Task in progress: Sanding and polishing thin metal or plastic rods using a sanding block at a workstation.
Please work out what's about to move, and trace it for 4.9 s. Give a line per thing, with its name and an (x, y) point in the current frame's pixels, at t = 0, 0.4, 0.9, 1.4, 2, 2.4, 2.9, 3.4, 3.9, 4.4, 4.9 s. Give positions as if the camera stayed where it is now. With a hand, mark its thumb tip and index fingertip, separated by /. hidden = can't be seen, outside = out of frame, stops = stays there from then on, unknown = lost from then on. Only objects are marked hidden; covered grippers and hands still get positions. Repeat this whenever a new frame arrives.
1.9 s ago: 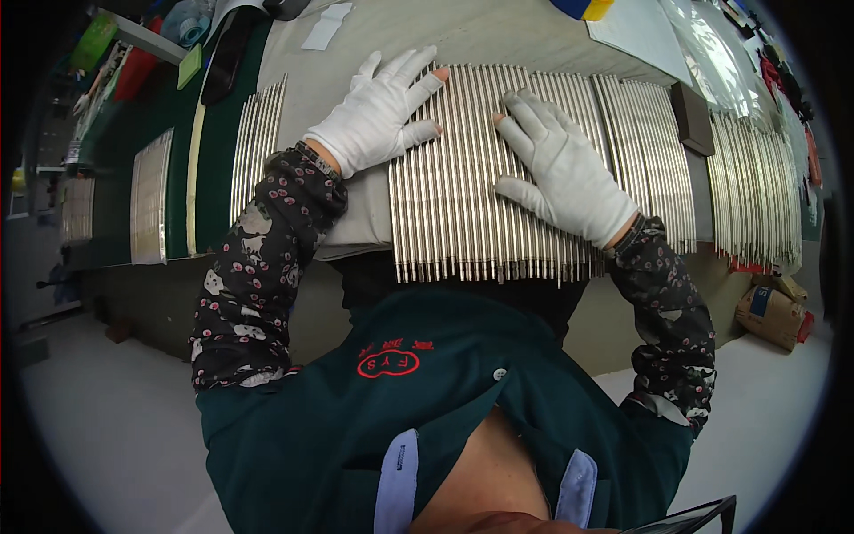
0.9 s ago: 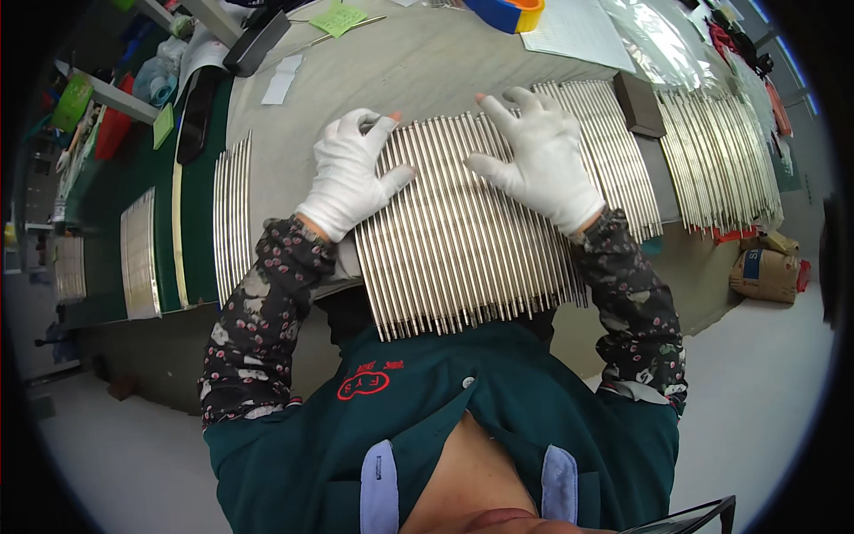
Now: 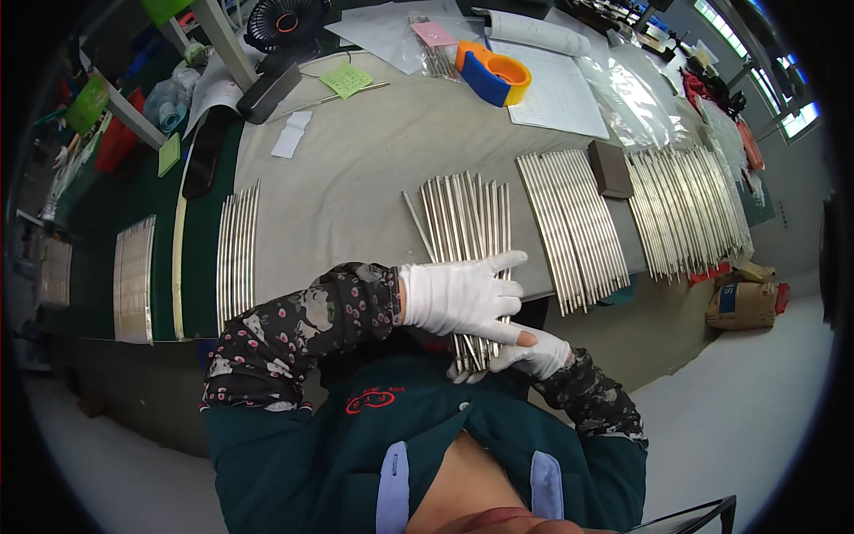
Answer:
large bunch of metal rods: (470, 267) (536, 209) (434, 111) (449, 232) (421, 250) (413, 242) (422, 233) stops
small bunch of metal rods: (574, 230) (574, 230) (574, 230) (574, 230) (574, 230) (574, 230) (570, 232) (552, 240) (557, 246) (625, 170) (541, 210)
left hand: (483, 322)/(529, 341) (537, 233)/(559, 172) (457, 119)/(462, 79) (451, 171)/(428, 162) (393, 246)/(376, 196) (437, 307)/(453, 236) (510, 285)/(525, 253) (534, 296)/(594, 261) (549, 295)/(601, 282) (636, 197)/(638, 169) (534, 187)/(522, 174)
right hand: (487, 375)/(461, 359) (602, 161)/(518, 237) (418, 201)/(434, 152) (431, 283)/(436, 274) (496, 270)/(526, 278) (511, 254)/(521, 261) (611, 236)/(627, 239) (571, 277)/(583, 269) (594, 301)/(559, 311) (592, 243)/(607, 206) (541, 277)/(549, 245)

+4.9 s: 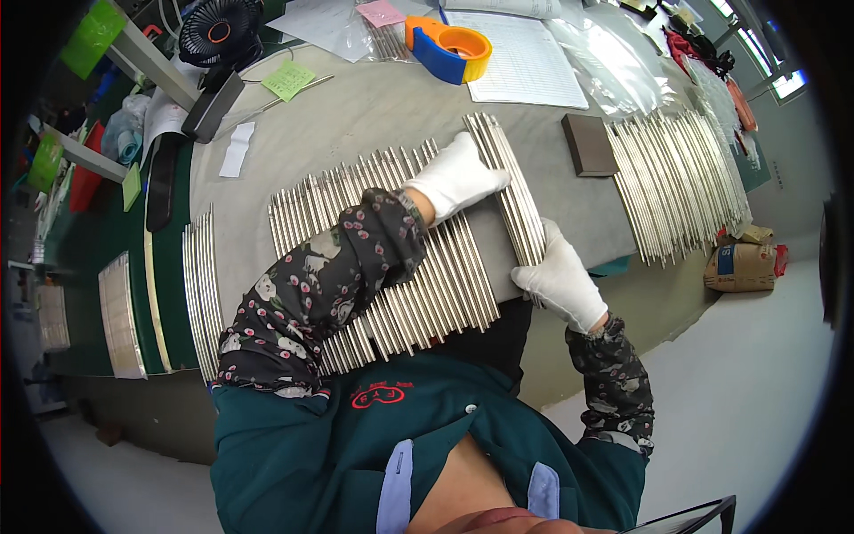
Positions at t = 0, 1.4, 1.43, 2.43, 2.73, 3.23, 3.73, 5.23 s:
small bunch of metal rods: (512, 195) (504, 228) (504, 227) (489, 220) (489, 220) (489, 220) (489, 220) (496, 217)
dark brown sanding block: (590, 144) (590, 144) (590, 144) (586, 170) (586, 167) (510, 153) (512, 153) (604, 288)
left hand: (500, 173)/(487, 158) (493, 264)/(531, 216) (501, 257)/(537, 208) (549, 283)/(577, 238) (551, 289)/(575, 243) (546, 288)/(555, 245) (548, 292)/(560, 248) (550, 249)/(574, 217)
right hand: (517, 270)/(525, 232) (572, 221)/(570, 212) (573, 215)/(569, 208) (583, 191)/(602, 160) (570, 180)/(592, 151) (524, 166)/(529, 134) (529, 162)/(533, 131) (578, 313)/(601, 279)

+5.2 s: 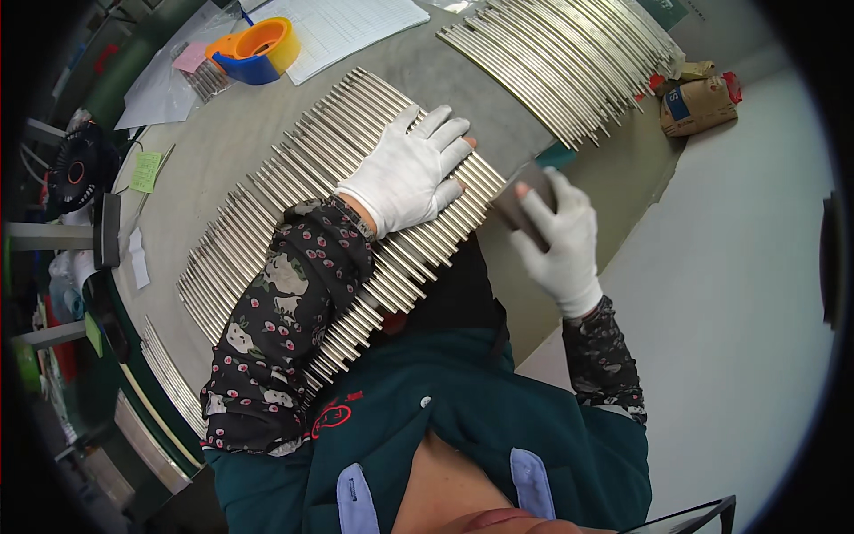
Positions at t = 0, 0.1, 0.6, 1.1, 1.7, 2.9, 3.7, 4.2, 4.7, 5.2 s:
large bunch of metal rods: (278, 278) (278, 278) (278, 278) (278, 278) (285, 299) (277, 276) stops
dark brown sanding block: (528, 203) (570, 187) (556, 199) (469, 254) (449, 284) (494, 246) (487, 207) (488, 210) (517, 215) (471, 245)
left hand: (454, 185)/(465, 137) (455, 183)/(465, 137) (456, 182)/(468, 136) (453, 175)/(463, 129) (334, 217)/(328, 146) (373, 201)/(381, 133) (441, 179)/(449, 124) (445, 176)/(450, 118) (448, 175)/(451, 122) (452, 170)/(450, 121)
right hand: (519, 237)/(524, 192) (543, 215)/(555, 173) (532, 226)/(544, 186) (471, 275)/(481, 246) (462, 285)/(460, 282) (484, 260)/(482, 265) (475, 224)/(477, 221) (481, 222)/(483, 217) (509, 230)/(524, 204) (487, 251)/(495, 201)

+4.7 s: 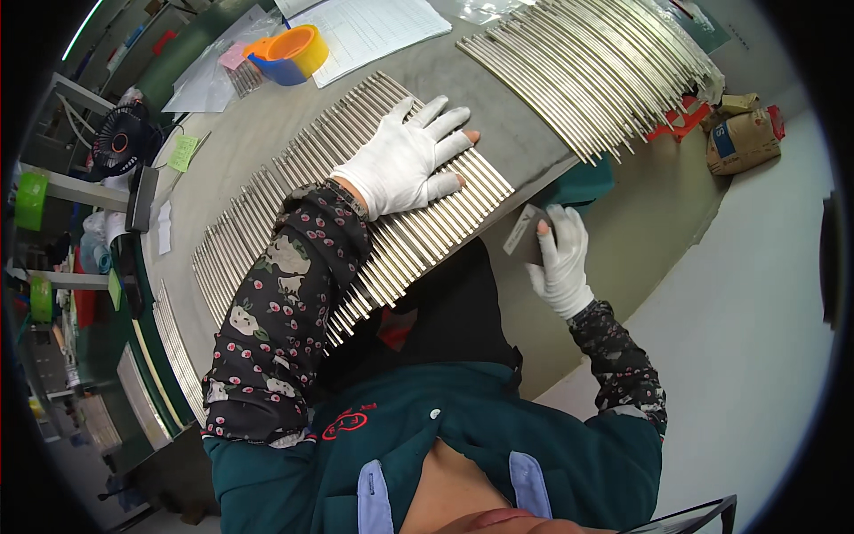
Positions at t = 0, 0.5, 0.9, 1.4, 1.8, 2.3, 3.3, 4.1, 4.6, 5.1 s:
small bunch of metal rods: (398, 179) (392, 178) (393, 179) (395, 176) (377, 186) stops
dark brown sanding block: (530, 234) (472, 257) (562, 209) (523, 235) (551, 240) (541, 248) (543, 219) (528, 173) (548, 182) (552, 196)
pair of thin metal rods: hidden hidden hidden hidden hidden (397, 188) (414, 171) stops
left hand: (459, 185)/(468, 132) (463, 181)/(468, 131) (468, 177)/(471, 126) (473, 171)/(477, 122) (381, 203)/(393, 133) (405, 201)/(413, 181) (443, 201)/(441, 185) stops
right hand: (525, 250)/(535, 220) (493, 268)/(499, 213) (526, 241)/(542, 197) (516, 260)/(533, 214) (534, 267)/(554, 218) (529, 277)/(546, 225) (528, 253)/(545, 191) (499, 220)/(500, 167) (521, 226)/(530, 174) (515, 241)/(522, 190)

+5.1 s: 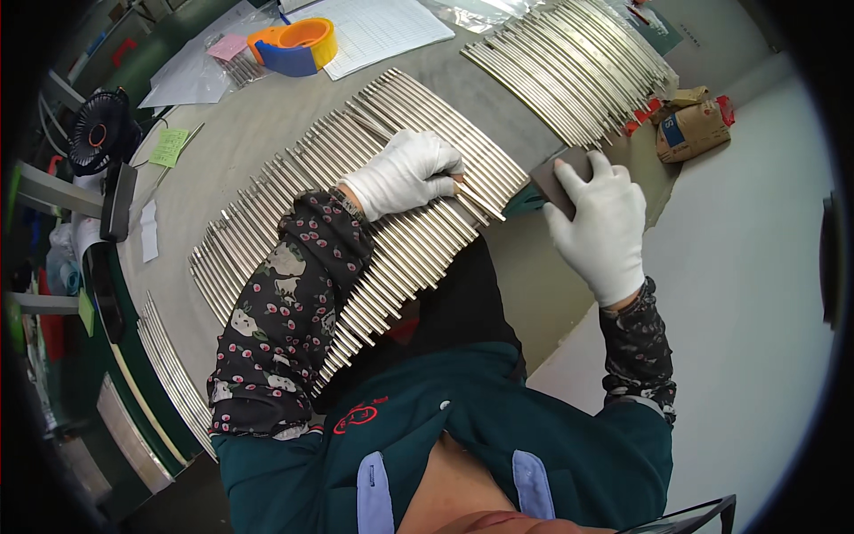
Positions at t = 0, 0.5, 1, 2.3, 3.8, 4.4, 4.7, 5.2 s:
large bunch of metal rods: (288, 267) (288, 267) (288, 267) (288, 267) (296, 279) (307, 286) (302, 291) (293, 297)
small bunch of metal rods: (408, 176) (408, 176) (408, 176) (420, 167) (426, 166) (424, 169) (422, 168) (415, 167)
dark brown sanding block: (564, 182) (566, 182) (539, 156) (539, 244) (498, 281) (476, 279) (478, 286) (492, 283)
left hand: (456, 191)/(452, 179) (454, 192)/(451, 179) (456, 191)/(454, 180) (434, 163)/(439, 119) (373, 198)/(385, 143) (319, 160)/(310, 118) (322, 166)/(317, 122) (350, 175)/(342, 116)
right hand: (534, 221)/(540, 178) (549, 212)/(556, 170) (511, 195)/(518, 164) (532, 273)/(542, 227) (495, 314)/(497, 265) (471, 311)/(474, 260) (474, 318)/(475, 266) (484, 314)/(487, 263)

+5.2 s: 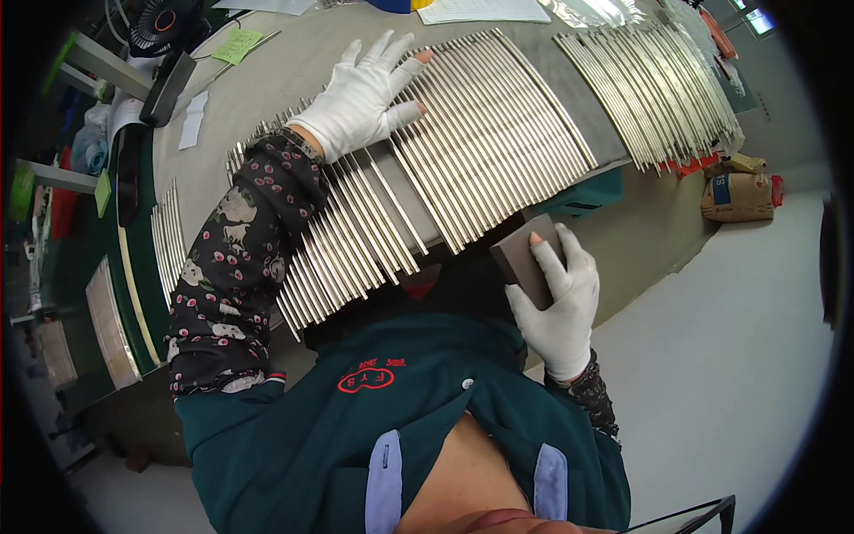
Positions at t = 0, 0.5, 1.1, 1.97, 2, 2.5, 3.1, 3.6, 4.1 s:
large bunch of metal rods: (334, 216) (334, 216) (326, 211) (338, 201) (337, 203) (336, 202) (333, 195) (331, 194) (324, 200)
dark brown sanding block: (530, 259) (486, 253) (536, 260) (452, 277) (452, 278) (416, 311) (348, 320) (382, 297) (396, 311)
left hand: (420, 115)/(428, 58) (465, 170)/(473, 106) (329, 181)/(339, 110) (372, 118)/(378, 73) (371, 118)/(379, 73) (337, 170)/(342, 106) (306, 145)/(300, 98) (309, 150)/(300, 101) (339, 177)/(345, 121)
right hand: (512, 289)/(532, 237) (504, 272)/(512, 220) (525, 297)/(534, 242) (444, 295)/(427, 291) (444, 295)/(427, 293) (415, 333)/(393, 335) (355, 338)/(324, 336) (389, 319)/(360, 319) (406, 324)/(379, 329)

